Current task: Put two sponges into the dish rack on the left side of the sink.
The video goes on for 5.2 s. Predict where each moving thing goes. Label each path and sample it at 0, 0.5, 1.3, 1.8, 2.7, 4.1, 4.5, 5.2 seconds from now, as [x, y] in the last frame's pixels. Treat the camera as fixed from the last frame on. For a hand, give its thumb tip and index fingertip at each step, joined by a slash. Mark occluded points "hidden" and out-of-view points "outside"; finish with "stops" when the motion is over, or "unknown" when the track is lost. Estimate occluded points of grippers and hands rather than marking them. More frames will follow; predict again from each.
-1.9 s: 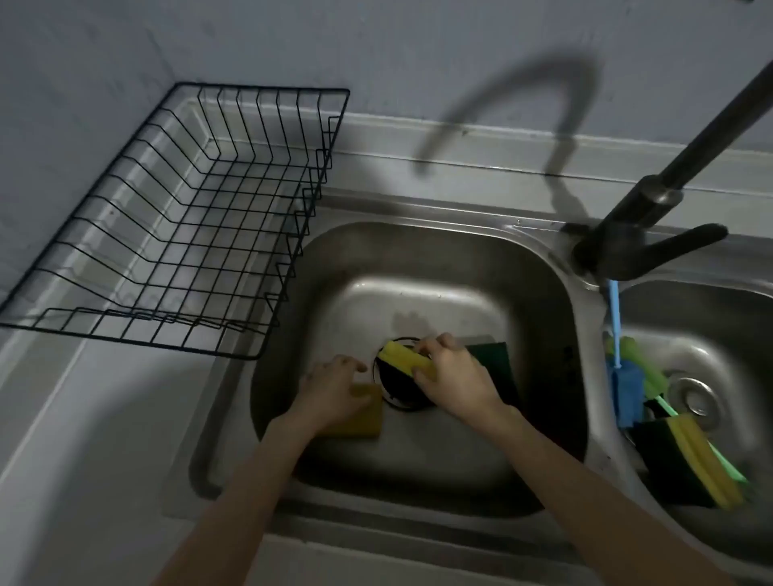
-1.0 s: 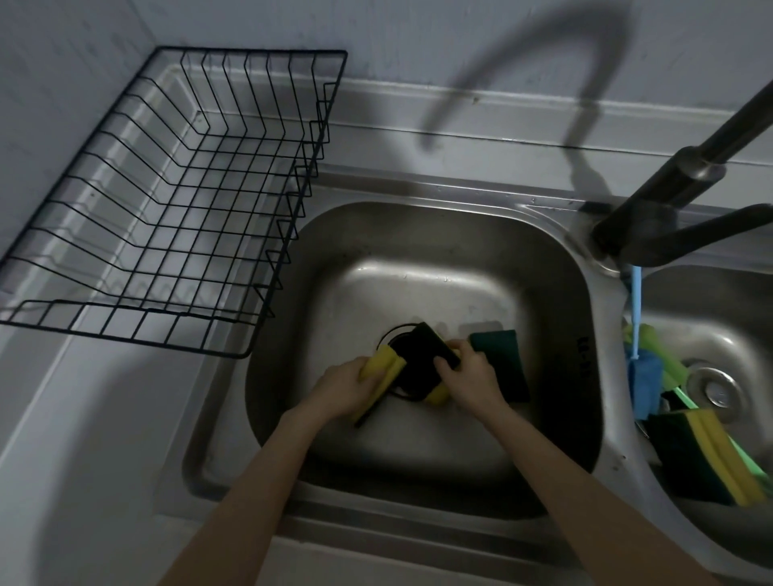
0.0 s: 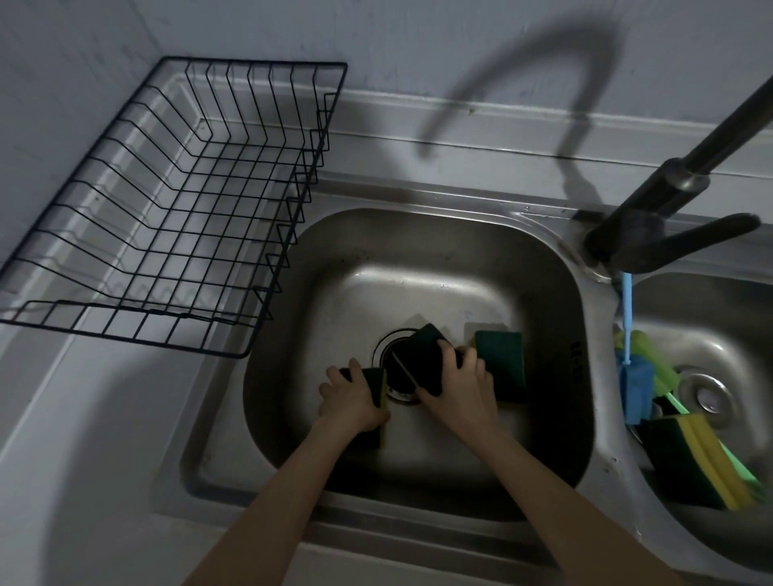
yellow and green sponge: [424, 356] [455, 304] [276, 163] [224, 132] [205, 132] [217, 130] stops
yellow and green sponge: [366, 400] [391, 316] [177, 213] [160, 194] [194, 200] [237, 192] [237, 190] [211, 176]
left hand: [390, 403]/[351, 349] [404, 342]/[357, 277] [122, 225]/[38, 135] [107, 185]/[43, 118] [156, 184]/[106, 129] [175, 184]/[188, 154] [179, 182]/[193, 155] [173, 160]/[148, 98]
right hand: [418, 380]/[444, 332] [444, 334]/[480, 276] [260, 212]/[297, 111] [212, 164]/[231, 89] [206, 149]/[205, 104] [218, 164]/[237, 153] [220, 163]/[241, 151] [207, 137]/[219, 105]

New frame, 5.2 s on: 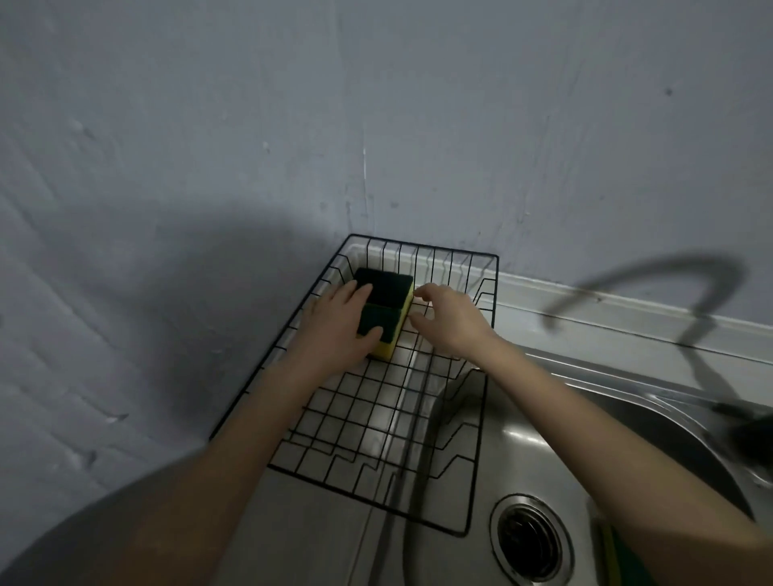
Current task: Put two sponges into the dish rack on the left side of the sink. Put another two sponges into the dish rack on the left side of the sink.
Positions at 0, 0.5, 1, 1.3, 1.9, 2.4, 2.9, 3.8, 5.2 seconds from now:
yellow and green sponge: [622, 561] [622, 561] [622, 561] [622, 561] [622, 561] [623, 552] [607, 546] [597, 528] [389, 410]
yellow and green sponge: hidden hidden outside outside outside outside outside outside [552, 434]
left hand: [381, 326]/[369, 277] [511, 401]/[494, 330] [711, 537]/[670, 444] outside/[735, 486] outside/[718, 543] outside/[666, 546] outside/[649, 552] outside/[623, 545] [379, 466]/[379, 410]
right hand: [412, 311]/[416, 285] [551, 390]/[544, 346] [733, 526]/[707, 455] outside outside outside outside outside [596, 432]/[587, 395]

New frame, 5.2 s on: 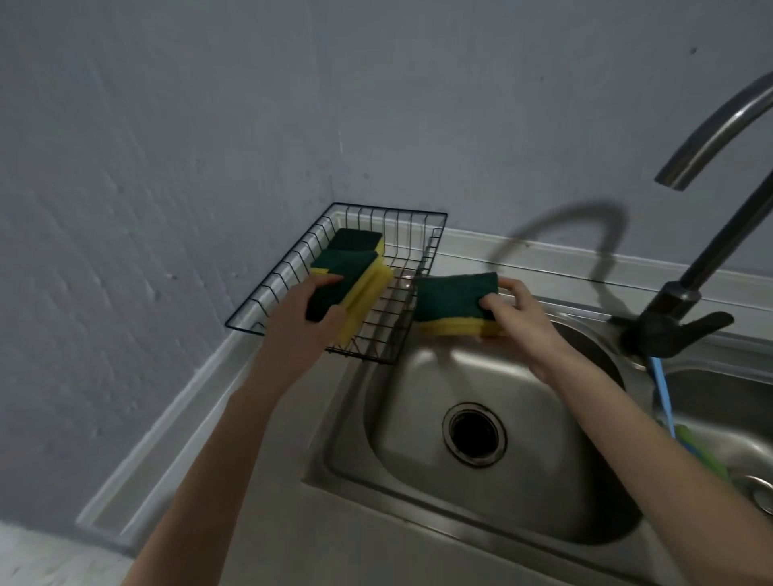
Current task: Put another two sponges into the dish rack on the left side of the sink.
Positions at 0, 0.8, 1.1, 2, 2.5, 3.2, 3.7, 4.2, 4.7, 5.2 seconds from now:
yellow and green sponge: [349, 296] [273, 282] [278, 283] [283, 292] [287, 294] [321, 311] [316, 319] stops
yellow and green sponge: [457, 304] [336, 283] [335, 291] [333, 292] [334, 291] stops
left hand: [333, 301]/[334, 272] [261, 294]/[261, 264] [266, 299]/[266, 268] [276, 304]/[276, 278] [278, 307]/[280, 281] [290, 306]/[305, 288] [280, 308]/[295, 298] [298, 311]/[301, 325] [295, 312]/[297, 305] [330, 307]/[329, 286]
right hand: [478, 294]/[480, 278] [351, 274]/[361, 277] [342, 289]/[351, 285] [341, 289]/[349, 292] [345, 296]/[354, 285] [329, 296]/[332, 305] [321, 311]/[329, 322] [320, 321]/[344, 317] [320, 310]/[344, 292] [372, 326]/[380, 296]

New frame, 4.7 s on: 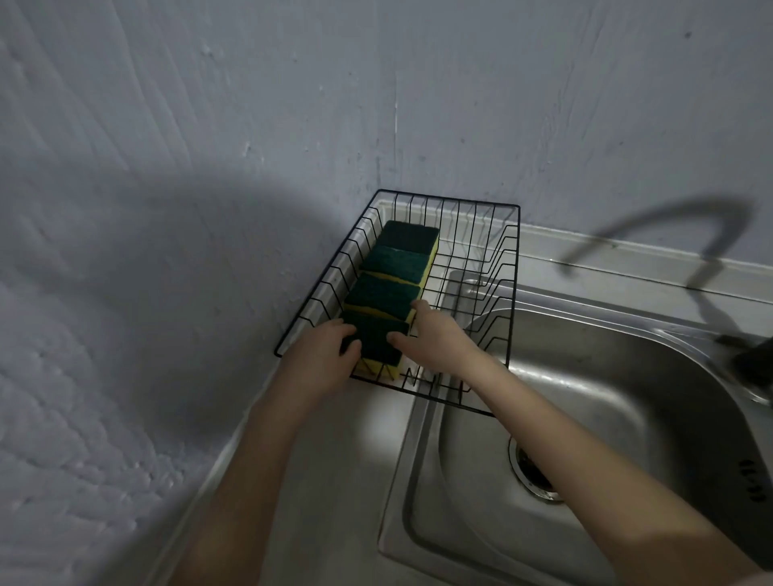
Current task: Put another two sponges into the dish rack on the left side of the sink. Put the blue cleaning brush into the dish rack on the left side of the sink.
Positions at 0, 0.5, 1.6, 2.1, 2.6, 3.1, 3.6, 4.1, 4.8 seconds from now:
blue sponge-head cleaning brush: hidden outside outside outside [768, 475] outside outside [688, 388] [529, 302]
left hand: [358, 337]/[355, 324] [420, 346]/[413, 315] outside outside outside outside outside [718, 406]/[712, 391] [548, 358]/[544, 297]
right hand: [386, 333]/[408, 305] [468, 366]/[470, 322] outside outside outside outside outside [734, 450]/[708, 392] [539, 348]/[535, 319]

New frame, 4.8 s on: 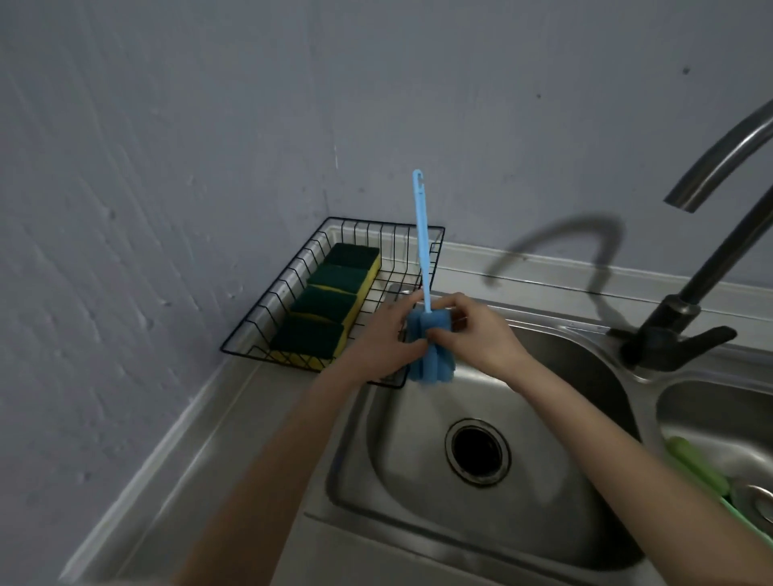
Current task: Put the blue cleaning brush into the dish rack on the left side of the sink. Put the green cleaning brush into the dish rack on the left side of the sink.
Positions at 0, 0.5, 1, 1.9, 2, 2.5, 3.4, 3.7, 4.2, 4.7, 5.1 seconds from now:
blue sponge-head cleaning brush: [426, 296] [421, 252] [422, 242] [435, 248] [434, 249] [432, 245] stops
left hand: [432, 335]/[432, 290] [415, 287]/[413, 236] [391, 265]/[404, 235] [403, 259]/[409, 246] [402, 261]/[408, 248] [402, 258]/[401, 235] [467, 308]/[473, 286] [528, 359]/[523, 327] [649, 426]/[629, 394] [747, 466]/[730, 444] [724, 493]/[717, 460]
right hand: [427, 329]/[426, 308] [406, 277]/[417, 262] [426, 221]/[424, 223] [444, 234]/[442, 237] [442, 235]/[441, 238] [442, 244]/[444, 247] [520, 331]/[520, 313] [578, 373]/[570, 348] [702, 443]/[678, 415] [766, 489]/[744, 464] [739, 512]/[726, 497]

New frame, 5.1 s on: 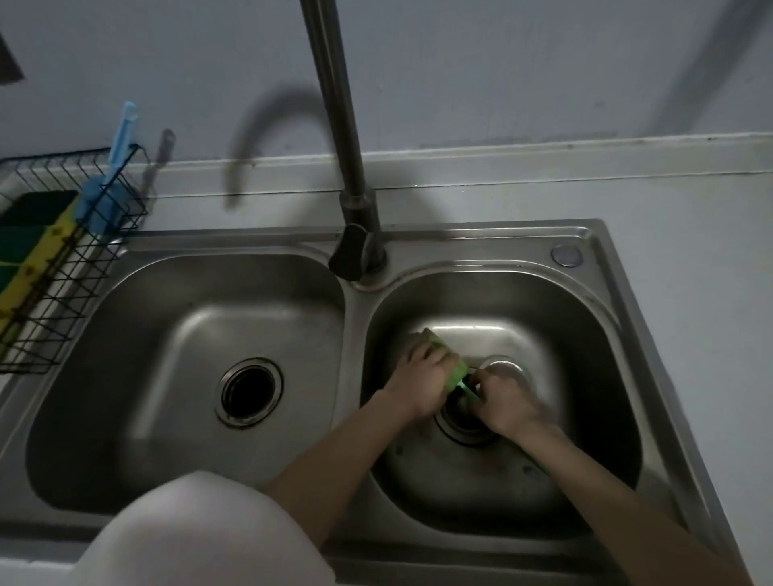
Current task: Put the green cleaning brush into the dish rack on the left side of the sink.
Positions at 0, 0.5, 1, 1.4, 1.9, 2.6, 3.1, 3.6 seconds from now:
green sponge-head cleaning brush: [465, 387] [468, 404] [473, 359] [413, 306] [251, 291] outside outside [107, 191]
left hand: [445, 386]/[455, 350] [440, 379]/[453, 343] [435, 355]/[436, 306] [398, 335]/[381, 279] [224, 340]/[198, 277] outside outside [74, 240]/[71, 211]
right hand: [465, 397]/[468, 382] [464, 397]/[456, 391] [456, 348]/[444, 348] [382, 333]/[365, 322] [183, 326]/[146, 319] outside outside [51, 163]/[56, 161]

